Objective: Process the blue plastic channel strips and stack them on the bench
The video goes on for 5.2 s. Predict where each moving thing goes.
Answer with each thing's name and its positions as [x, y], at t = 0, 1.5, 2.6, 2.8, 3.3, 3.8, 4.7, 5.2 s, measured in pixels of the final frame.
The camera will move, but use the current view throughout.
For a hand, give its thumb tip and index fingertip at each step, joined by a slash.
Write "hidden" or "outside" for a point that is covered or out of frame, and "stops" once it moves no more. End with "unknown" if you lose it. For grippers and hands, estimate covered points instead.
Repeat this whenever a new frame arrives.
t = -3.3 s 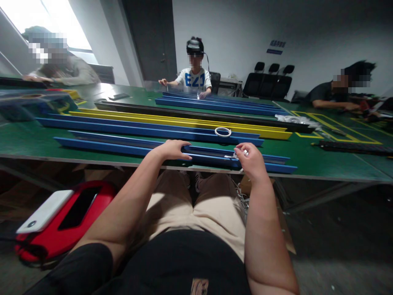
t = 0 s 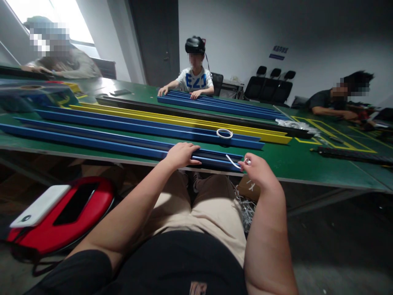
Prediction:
blue plastic channel strip: [135, 145] [141, 149] [140, 147] [140, 144] [131, 141] [135, 142] [161, 139] [165, 137]
white tape backing strip: [238, 163] [267, 178] [212, 220] stops
left hand: [201, 164]/[200, 148] [201, 163]/[200, 148] [200, 163]/[200, 148] [200, 163]/[200, 148] [201, 163]/[200, 149] [200, 162]/[200, 148] [186, 136]/[184, 133] [189, 134]/[187, 129]
right hand: [239, 162]/[245, 166] [262, 155]/[260, 158] [252, 157]/[250, 160] [245, 158]/[244, 160] [218, 157]/[217, 155] [204, 148]/[208, 151] [247, 145]/[245, 148] [247, 140]/[245, 139]

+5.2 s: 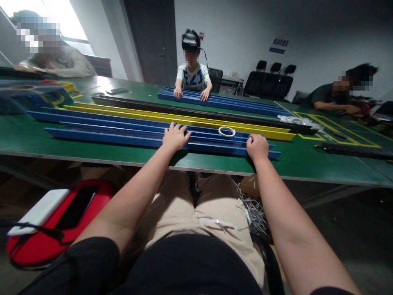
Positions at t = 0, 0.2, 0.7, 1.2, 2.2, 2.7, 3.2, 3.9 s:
blue plastic channel strip: [167, 139] [166, 138] [164, 135] [168, 129] stops
blue plastic channel strip: [157, 127] [157, 127] [154, 124] [148, 127] [150, 128] [158, 122] [158, 122] [156, 119]
white tape roll: [227, 131] [227, 131] [227, 132] [227, 132] [228, 133] [228, 131] [225, 130] [221, 125]
left hand: [191, 133]/[188, 128] [190, 131]/[188, 130] [188, 132]/[187, 132] [187, 132]/[185, 133] [178, 138]/[179, 134] [180, 134]/[181, 130] [192, 131]/[188, 132] [194, 131]/[189, 129]
right hand: [250, 139]/[248, 137] [249, 136]/[247, 135] [227, 138]/[229, 137] [226, 138]/[230, 138] [230, 143]/[230, 140] [230, 140]/[231, 137] [226, 135]/[228, 135] [220, 131]/[223, 132]

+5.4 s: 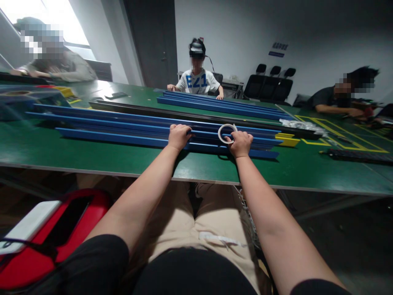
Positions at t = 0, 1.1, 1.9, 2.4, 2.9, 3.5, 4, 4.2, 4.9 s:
blue plastic channel strip: [160, 125] [158, 129] [160, 130] [161, 131] [166, 133] stops
white tape roll: [227, 134] [232, 135] [237, 135] [240, 133] [236, 135] [236, 134] [237, 133] [234, 132] [229, 134]
left hand: [193, 134]/[191, 132] [198, 139]/[196, 135] [198, 138]/[187, 137] [198, 139]/[190, 138] [199, 140]/[190, 140] stops
right hand: [227, 137]/[231, 137] [230, 136]/[235, 139] [240, 134]/[241, 141] [243, 135]/[242, 140] [240, 135]/[239, 141] [240, 134]/[239, 139] [239, 135]/[240, 138] [235, 136]/[238, 136] [224, 143]/[233, 134]

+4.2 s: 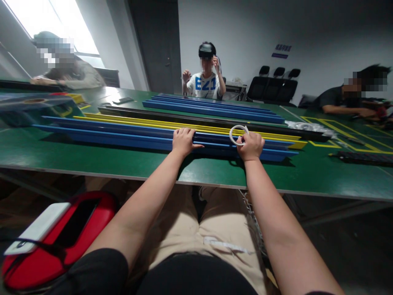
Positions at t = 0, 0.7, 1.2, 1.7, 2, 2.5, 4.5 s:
blue plastic channel strip: [172, 147] [172, 147] [172, 147] [172, 147] [172, 147] [172, 147] [178, 140]
blue plastic channel strip: [170, 137] [170, 136] [171, 136] [172, 136] [158, 133] [174, 154] [162, 159]
white tape roll: [238, 135] [233, 137] [233, 139] [234, 137] [240, 138] [248, 154] [241, 161]
left hand: [202, 144]/[197, 132] [202, 145]/[197, 132] [196, 146]/[195, 132] [187, 142]/[184, 128] [188, 142]/[188, 126] [194, 164]/[192, 147] [181, 144]/[182, 141]
right hand: [240, 139]/[242, 139] [228, 146]/[237, 137] [227, 149]/[236, 137] [228, 147]/[238, 134] [234, 147]/[243, 135] [243, 168]/[251, 152] [246, 150]/[248, 150]

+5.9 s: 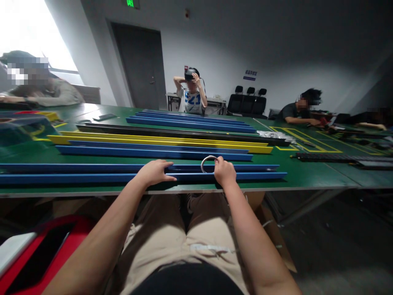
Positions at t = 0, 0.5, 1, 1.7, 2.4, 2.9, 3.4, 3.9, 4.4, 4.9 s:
blue plastic channel strip: [138, 174] [185, 173] [191, 172] [209, 173] [238, 172] [242, 172] [257, 172] [264, 172] stops
white tape roll: [209, 165] [251, 166] [222, 164] [222, 162] [252, 162] [200, 164] [224, 161] [233, 161] [227, 162] [209, 168]
left hand: [176, 180]/[174, 164] [222, 180]/[214, 168] [191, 177]/[189, 162] [192, 176]/[182, 165] [220, 174]/[215, 165] [168, 175]/[164, 163] [192, 174]/[187, 162] [204, 176]/[197, 165] [195, 176]/[193, 166] [191, 175]/[189, 164]
right hand: [216, 161]/[217, 162] [257, 162]/[255, 164] [227, 161]/[226, 164] [228, 159]/[228, 162] [257, 159]/[255, 163] [206, 160]/[208, 163] [231, 157]/[230, 161] [240, 159]/[239, 163] [233, 159]/[232, 163] [216, 165]/[217, 167]

